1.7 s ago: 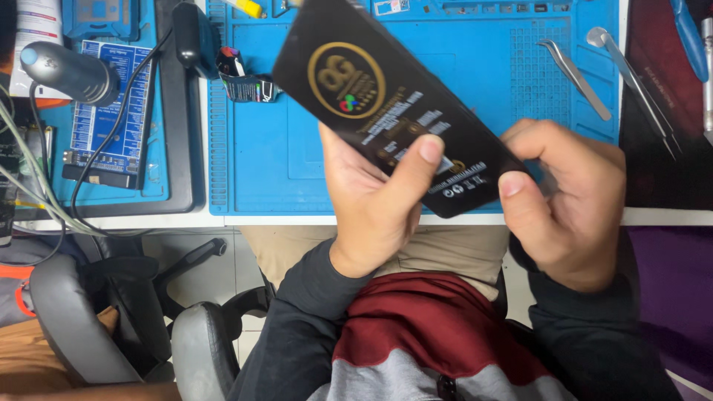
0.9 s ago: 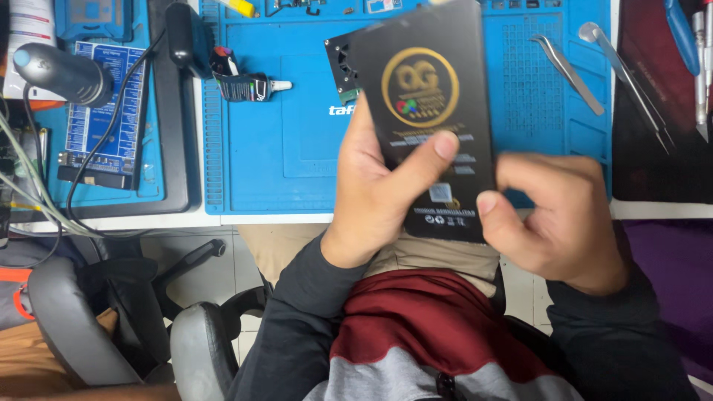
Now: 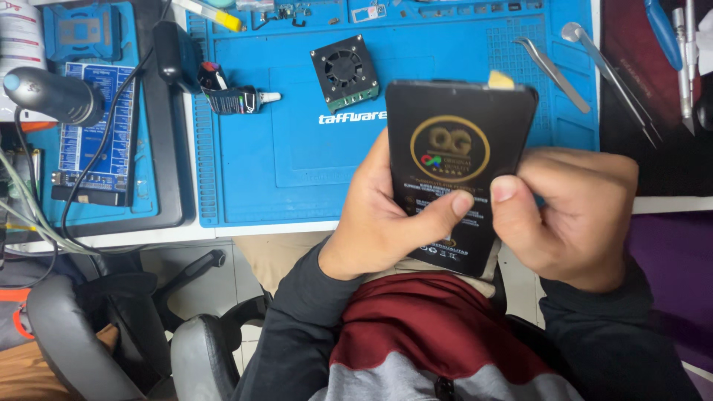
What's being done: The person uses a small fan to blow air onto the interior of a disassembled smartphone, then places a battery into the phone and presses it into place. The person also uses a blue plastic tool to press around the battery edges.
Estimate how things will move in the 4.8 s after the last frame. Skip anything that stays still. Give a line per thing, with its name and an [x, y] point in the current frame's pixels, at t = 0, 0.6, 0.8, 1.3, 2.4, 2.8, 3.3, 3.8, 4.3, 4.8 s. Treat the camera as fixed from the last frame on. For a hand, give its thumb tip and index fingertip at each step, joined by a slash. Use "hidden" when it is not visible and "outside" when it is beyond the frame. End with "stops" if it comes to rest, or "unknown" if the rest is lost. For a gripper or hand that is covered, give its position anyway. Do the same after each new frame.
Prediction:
disassembled smartphone: [457, 173] [460, 171] [455, 172] [456, 172] [450, 156] [447, 159] [440, 155] [437, 163] [437, 165] [453, 150]
left hand: [466, 206]/[447, 130] [456, 205]/[451, 145] [453, 207]/[447, 146] [456, 205]/[452, 138] [432, 152]/[428, 131] [432, 152]/[424, 136] [422, 144]/[419, 128] [422, 149]/[422, 136] [420, 144]/[420, 134] [426, 149]/[417, 119]
right hand: [500, 171]/[527, 193] [531, 139]/[518, 120] [520, 149]/[502, 119] [503, 140]/[490, 113] [469, 142]/[472, 118] [468, 142]/[468, 121] [456, 145]/[463, 121] [451, 153]/[462, 136] [457, 143]/[458, 133] [488, 116]/[497, 109]

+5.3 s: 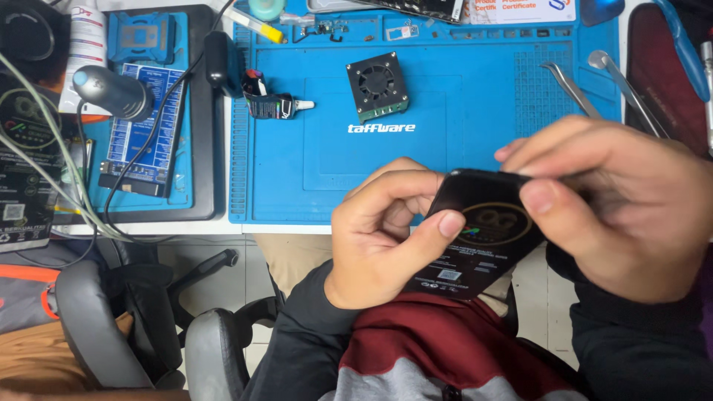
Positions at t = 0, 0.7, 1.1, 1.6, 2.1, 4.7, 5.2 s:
disassembled smartphone: [481, 232] [486, 198] [512, 121] [513, 180] [480, 168] [355, 111] [408, 133]
left hand: [453, 218]/[449, 193] [458, 194]/[451, 153] [400, 192]/[363, 129] [454, 256]/[478, 286] [438, 244]/[446, 218] [346, 135]/[335, 102] [395, 154]/[390, 124]
right hand: [532, 184]/[533, 170] [503, 162]/[488, 125] [597, 116]/[637, 77] [562, 116]/[613, 37] [512, 157]/[516, 68] unknown

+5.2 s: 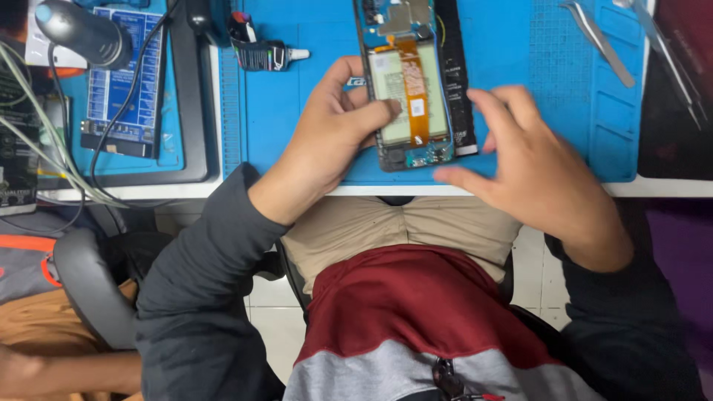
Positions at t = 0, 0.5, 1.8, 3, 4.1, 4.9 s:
disassembled smartphone: [405, 78] [430, 103] stops
blue toothbrush: hidden hidden hidden [529, 159] [539, 152] [573, 163]
left hand: [392, 103]/[386, 69] [425, 126]/[410, 97] [424, 202]/[435, 155] [414, 193]/[439, 168] [402, 186]/[434, 168] [416, 190]/[392, 175]
right hand: [441, 178]/[476, 92] [459, 187]/[472, 114] [711, 179]/[709, 167] [552, 173]/[523, 167] [532, 175]/[501, 171] [593, 170]/[551, 160]

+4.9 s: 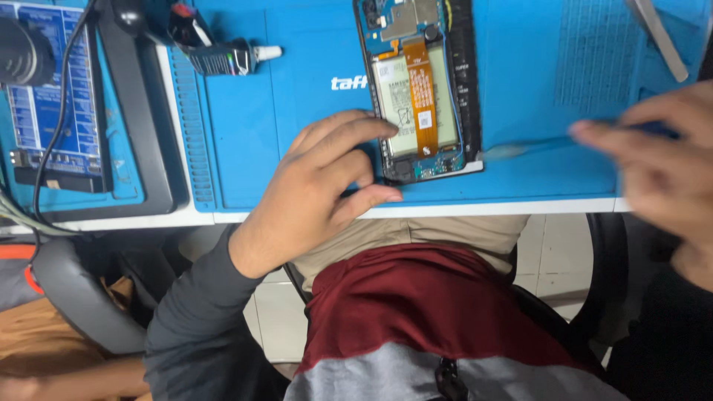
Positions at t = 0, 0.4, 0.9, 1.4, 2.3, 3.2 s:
blue toothbrush: [585, 138] [551, 137] [656, 65] [641, 64] stops
left hand: [396, 195]/[367, 179] [390, 179]/[385, 161] [410, 206]/[418, 163] stops
right hand: [607, 140]/[558, 131] [569, 143]/[525, 143] [522, 164]/[531, 116] [451, 177]/[450, 147] [452, 174]/[447, 152] [466, 167]/[451, 154]

